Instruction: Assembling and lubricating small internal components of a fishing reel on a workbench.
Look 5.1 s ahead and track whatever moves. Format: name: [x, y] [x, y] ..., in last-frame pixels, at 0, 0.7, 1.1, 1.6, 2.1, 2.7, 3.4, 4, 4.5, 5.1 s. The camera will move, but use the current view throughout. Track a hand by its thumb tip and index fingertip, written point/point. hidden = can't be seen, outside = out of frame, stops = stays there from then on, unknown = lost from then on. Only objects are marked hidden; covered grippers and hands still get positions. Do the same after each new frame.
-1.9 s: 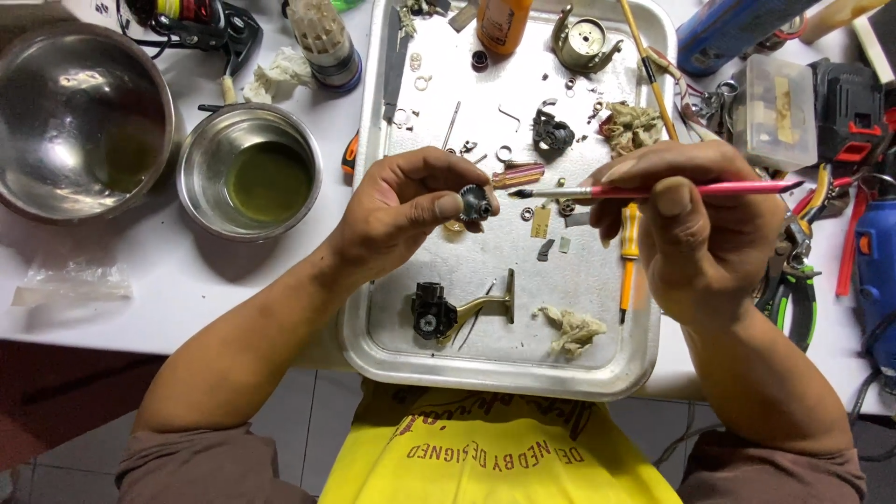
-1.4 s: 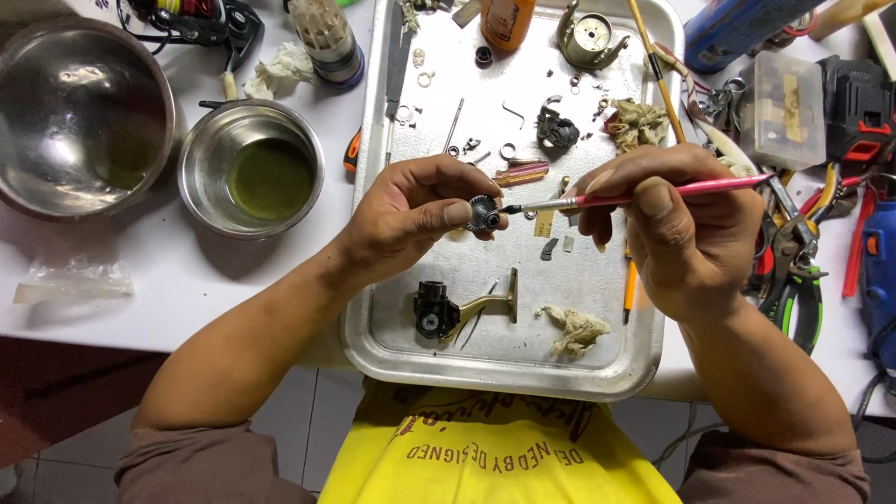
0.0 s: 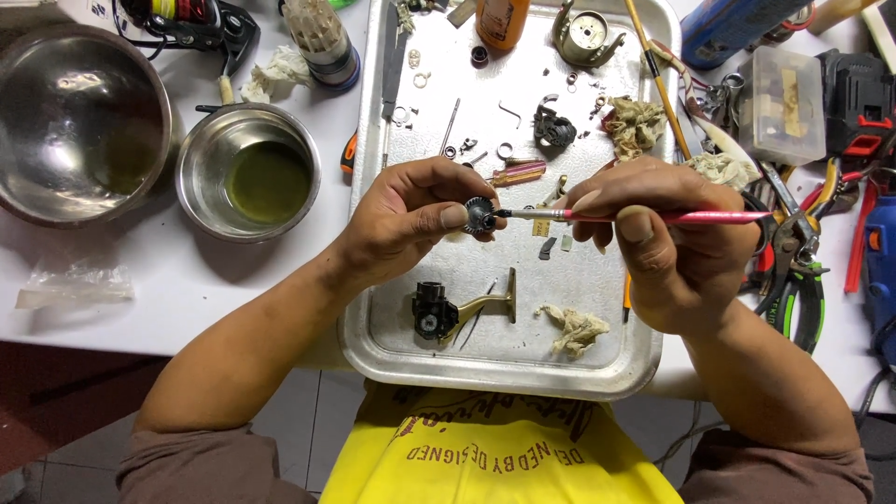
pink-handled paintbrush: [633, 216] [633, 232] [633, 230] [633, 232] [636, 234] [638, 227] [621, 204] [614, 189] [601, 187] [597, 184]
left hand: [464, 217]/[488, 191] [465, 216]/[487, 192] [465, 218]/[489, 192] [465, 217]/[489, 194] [467, 217]/[491, 195] [468, 217]/[495, 200] [470, 220]/[498, 205] [469, 219]/[500, 207] [466, 219]/[497, 202] [463, 218]/[495, 201]
right hand: [627, 218]/[590, 206] [630, 235]/[588, 220] [629, 235]/[585, 220] [628, 240]/[587, 222] [632, 247]/[590, 225] [627, 237]/[592, 219] [618, 199]/[584, 199] [616, 181]/[585, 185] [611, 177]/[580, 183] [611, 173]/[575, 183]

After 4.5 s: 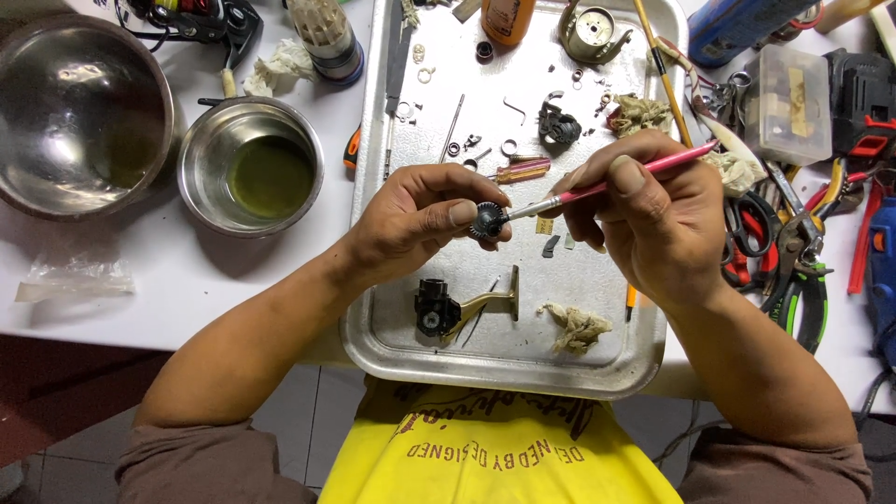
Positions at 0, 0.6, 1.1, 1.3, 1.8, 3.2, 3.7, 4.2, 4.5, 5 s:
pink-handled paintbrush: [609, 185] [605, 182] [632, 200] [631, 210] [630, 202] [633, 197] [627, 205] [634, 203] [622, 202] [624, 194]
right hand: [620, 174]/[588, 180] [620, 171]/[582, 180] [633, 193]/[600, 192] [632, 210]/[601, 201] [634, 201]/[597, 193] [635, 192]/[603, 192] [625, 204]/[590, 196] [633, 206]/[614, 187] [618, 203]/[606, 178] [622, 203]/[615, 172]

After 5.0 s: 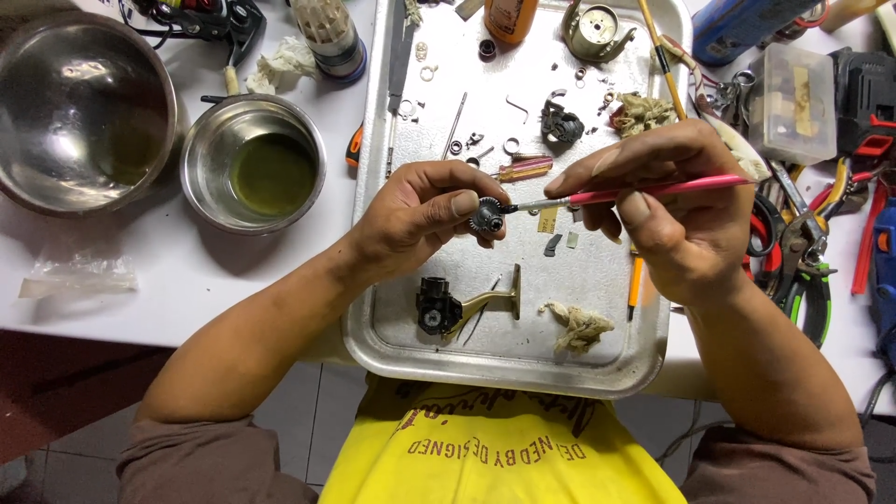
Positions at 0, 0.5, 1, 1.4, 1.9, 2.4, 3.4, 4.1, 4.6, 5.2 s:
pink-handled paintbrush: [627, 193] [641, 198] [641, 199] [647, 209] [640, 211] [635, 215] [639, 213] [637, 215] stops
right hand: [626, 201]/[619, 171] [635, 201]/[612, 181] [633, 206]/[608, 188] [633, 218]/[608, 198] [625, 215]/[607, 202] [619, 217]/[598, 204] [622, 220]/[608, 202] [618, 213]/[598, 208] [611, 218]/[592, 210] [612, 210]/[594, 219]

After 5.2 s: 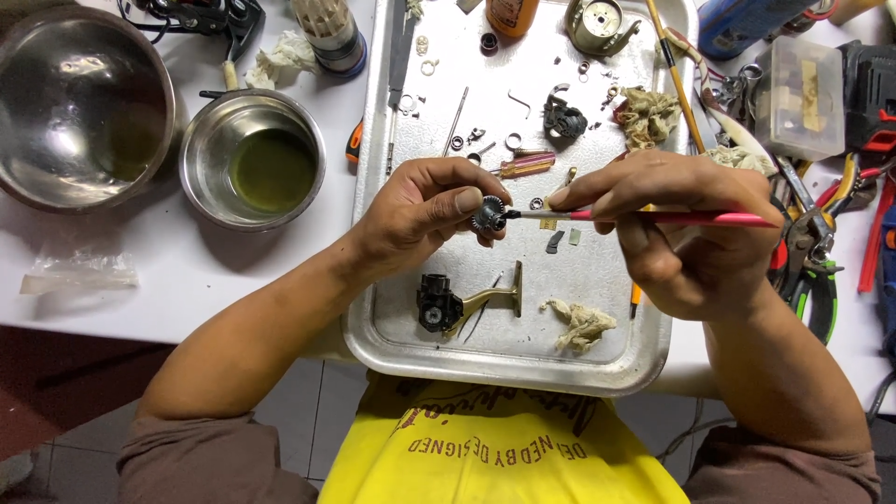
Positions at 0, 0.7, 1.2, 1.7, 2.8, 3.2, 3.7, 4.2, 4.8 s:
pink-handled paintbrush: [640, 218] [628, 227] [644, 223] [641, 226] [583, 197] [589, 188] [583, 198] [578, 206] [579, 195]
left hand: [475, 203]/[504, 196] [475, 203]/[503, 198] [474, 202]/[502, 198] [475, 202]/[503, 197] [495, 228]/[499, 185] stops
right hand: [614, 206]/[595, 215] [615, 219]/[591, 219] [616, 201]/[595, 220] [606, 205]/[590, 221] [575, 223]/[548, 211] [577, 211]/[552, 203] [573, 232]/[544, 214] [571, 232]/[540, 217] [569, 224]/[540, 208]

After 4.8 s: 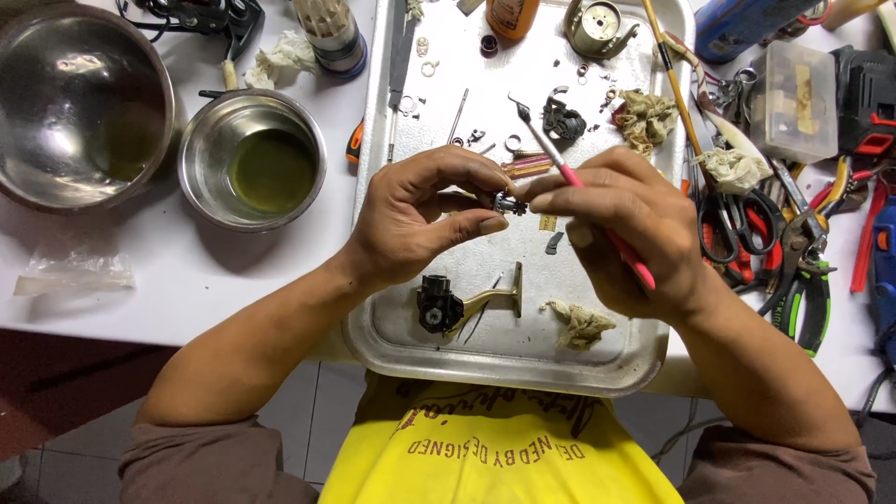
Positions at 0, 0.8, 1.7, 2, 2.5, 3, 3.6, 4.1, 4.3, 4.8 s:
right hand: [574, 223]/[545, 208] [572, 223]/[545, 212] [570, 222]/[547, 215] [572, 224]/[544, 211] [573, 216]/[549, 208] [583, 199]/[547, 188] [580, 213]/[547, 205] stops

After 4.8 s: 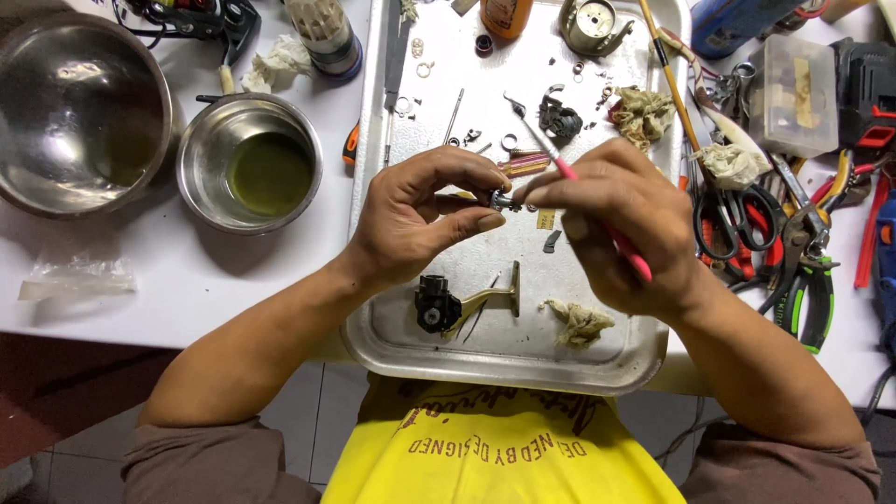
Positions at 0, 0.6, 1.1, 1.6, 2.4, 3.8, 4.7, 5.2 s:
pink-handled paintbrush: [581, 189] [579, 170] [581, 175] [581, 182] [575, 178] [611, 153] [577, 174] [572, 173]
left hand: [497, 219]/[499, 183] [498, 218]/[499, 183] [497, 219]/[497, 182] [496, 218]/[498, 181] [499, 217]/[499, 180] [480, 202]/[489, 153] [473, 199]/[477, 160] [473, 202]/[476, 167]
right hand: [568, 210]/[541, 205] [571, 196]/[541, 187] [572, 208]/[541, 198] [572, 209]/[541, 201] [569, 207]/[539, 200] [556, 215]/[564, 162] [547, 246]/[542, 185] [554, 247]/[534, 189]

